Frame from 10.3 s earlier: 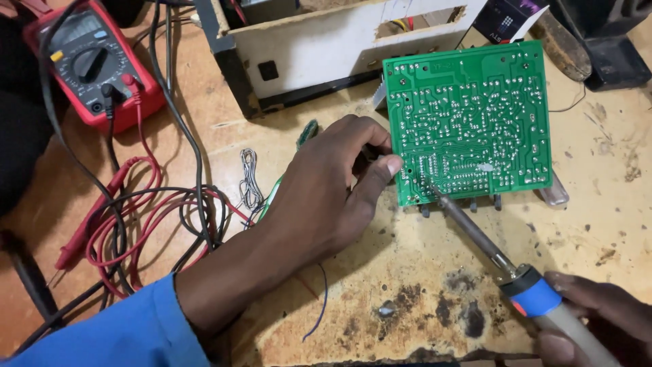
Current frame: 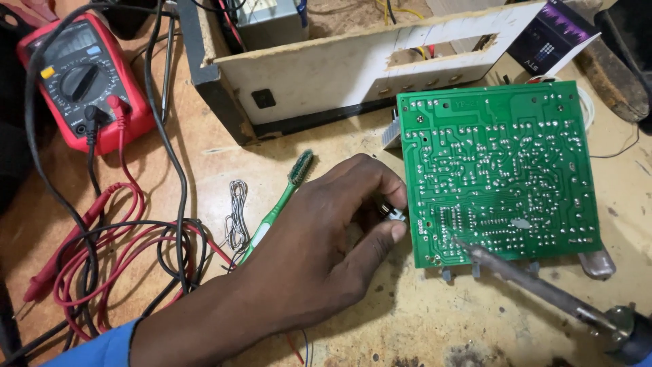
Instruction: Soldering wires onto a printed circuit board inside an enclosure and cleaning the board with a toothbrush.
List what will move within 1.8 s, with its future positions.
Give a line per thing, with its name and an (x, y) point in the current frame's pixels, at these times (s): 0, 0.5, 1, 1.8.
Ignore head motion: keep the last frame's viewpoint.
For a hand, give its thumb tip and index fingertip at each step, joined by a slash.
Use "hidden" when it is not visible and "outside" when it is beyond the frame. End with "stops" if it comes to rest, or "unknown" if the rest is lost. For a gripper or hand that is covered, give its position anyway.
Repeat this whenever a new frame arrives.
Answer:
small white and metal electronic component: (394, 213) (381, 196) (379, 220) (377, 233)
left hand: (397, 226)/(397, 215) (383, 207)/(390, 197) (380, 204)/(382, 194) (381, 211)/(395, 208)

